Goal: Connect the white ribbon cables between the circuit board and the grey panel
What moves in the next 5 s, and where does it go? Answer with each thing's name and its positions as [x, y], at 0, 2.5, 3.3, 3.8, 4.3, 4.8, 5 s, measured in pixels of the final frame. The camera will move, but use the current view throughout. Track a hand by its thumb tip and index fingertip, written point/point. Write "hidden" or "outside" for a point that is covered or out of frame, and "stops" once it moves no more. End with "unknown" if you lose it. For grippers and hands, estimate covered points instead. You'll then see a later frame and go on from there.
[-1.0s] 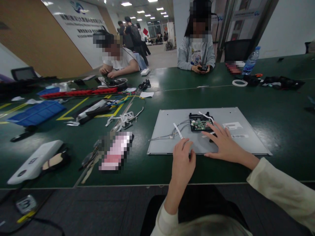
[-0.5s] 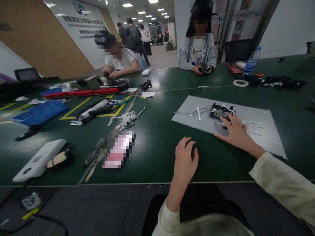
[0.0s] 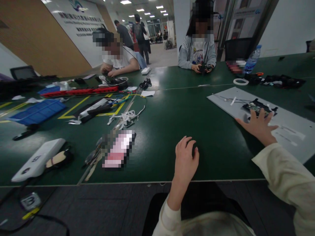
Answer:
grey flat panel: [263, 121] [277, 113] stops
circuit board in black bracket with grey wires: [257, 108] [257, 93] [201, 122] [201, 123] [202, 122] stops
white ribbon strip: [233, 101] [233, 85] [179, 127] [178, 128] [180, 124] [183, 129] [182, 129]
left hand: [196, 149]/[197, 142] [196, 149]/[199, 144] [189, 144]/[191, 134] [175, 135]/[177, 129] [176, 137]/[181, 132] [173, 124]/[172, 121] [178, 126]/[176, 126]
right hand: [239, 118]/[251, 110] [264, 96]/[265, 99] [209, 121]/[211, 118] [209, 122]/[210, 119] [210, 121]/[212, 118] stops

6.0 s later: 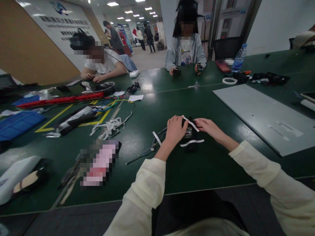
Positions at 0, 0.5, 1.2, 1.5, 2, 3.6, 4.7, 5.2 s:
grey flat panel: [262, 115] [259, 116] [259, 116] [260, 116] [256, 117] [240, 131] [231, 120] [200, 133]
circuit board in black bracket with grey wires: [186, 129] [184, 131] [184, 131] [183, 127] [178, 119] [177, 119] [175, 117] [179, 118]
white ribbon strip: [192, 142] [192, 142] [192, 142] [192, 141] [183, 144] [215, 122] [221, 115] [197, 123]
white ribbon strip: [157, 138] [157, 138] [157, 138] [151, 139] [147, 141] [147, 144] [147, 138] [149, 137]
left hand: [188, 122]/[185, 118] [191, 127]/[186, 117] [194, 136]/[186, 119] [193, 131]/[182, 115] [185, 120]/[174, 108] [185, 120]/[172, 109] [185, 121]/[171, 107] [188, 122]/[174, 107]
right hand: [196, 121]/[193, 122] [233, 109]/[240, 105] [234, 111]/[242, 109] [233, 111]/[242, 110] [230, 113]/[239, 112] [216, 121]/[209, 122] [223, 118]/[222, 111] [200, 130]/[195, 122]

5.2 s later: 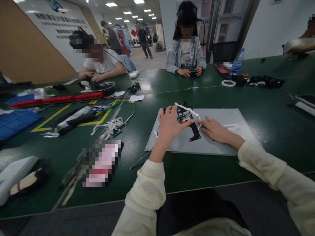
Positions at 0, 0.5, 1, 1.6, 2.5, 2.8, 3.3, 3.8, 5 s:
grey flat panel: [203, 132] [197, 137] stops
circuit board in black bracket with grey wires: [183, 117] [187, 128] [188, 129] [196, 124] [196, 126] [197, 126] [196, 126] stops
white ribbon strip: [200, 123] [212, 116] [214, 117] [213, 116] [211, 119] stops
white ribbon strip: [156, 134] [159, 139] [159, 137] [166, 134] [168, 134] [168, 134] [168, 134] [168, 134] [171, 138]
left hand: [192, 121]/[178, 106] [195, 129]/[182, 117] [196, 137]/[186, 116] [201, 133]/[191, 111] [202, 134]/[192, 115] [199, 123]/[196, 115] [196, 122]/[198, 117] [196, 122]/[198, 117] [166, 126]/[161, 120]
right hand: [203, 129]/[197, 122] [214, 118]/[208, 116] [218, 120]/[213, 115] [218, 120]/[212, 114] [210, 121]/[207, 117] [207, 123]/[206, 118] [210, 125]/[207, 119] [208, 123]/[206, 121] [211, 123]/[207, 120]

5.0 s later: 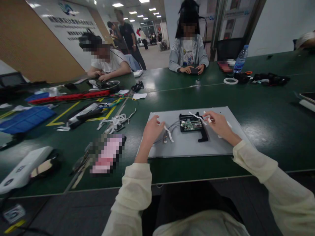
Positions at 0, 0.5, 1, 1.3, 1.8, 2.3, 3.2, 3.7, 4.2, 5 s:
white ribbon strip: [207, 117] [203, 119] [175, 127] [174, 134] [175, 135] [174, 141] [176, 147] [183, 144] [195, 132] [204, 132]
left hand: [164, 122]/[160, 117] [164, 124]/[162, 115] [165, 126]/[163, 117] [164, 125]/[163, 116] [165, 126]/[166, 118] [164, 126]/[168, 119] [168, 130]/[168, 128] [165, 127]/[167, 124] [192, 134]/[194, 127] [196, 133]/[198, 131]
right hand: [208, 120]/[203, 117] [204, 123]/[197, 118] [180, 135]/[171, 124] [175, 142]/[168, 129] [175, 142]/[168, 131] [175, 144]/[168, 137] [176, 147]/[169, 141] [180, 145]/[176, 145] [202, 128]/[193, 129] [212, 130]/[208, 127]

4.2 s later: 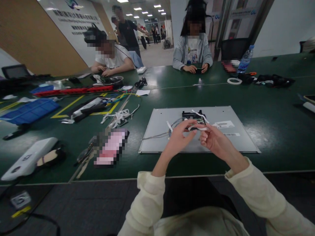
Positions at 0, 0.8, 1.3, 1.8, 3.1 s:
white ribbon strip: [198, 128] [206, 129] [206, 130] [206, 131] [201, 133]
right hand: [206, 125]/[196, 126] [214, 127]/[210, 125] [212, 129]/[211, 123] [217, 128]/[217, 122] [205, 156]/[196, 136]

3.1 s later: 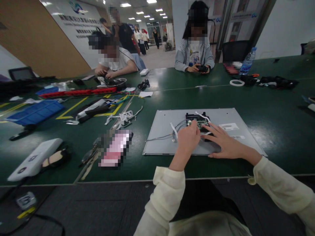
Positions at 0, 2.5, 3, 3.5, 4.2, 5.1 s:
circuit board in black bracket with grey wires: [197, 123] hidden hidden [257, 91] [195, 122] [189, 122]
white ribbon strip: [174, 130] hidden hidden [230, 85] [167, 130] [165, 131]
left hand: [196, 128]/[196, 127] [200, 134]/[201, 135] [201, 134]/[202, 136] [201, 134]/[202, 136] [198, 128]/[198, 128] [198, 129]/[198, 123]

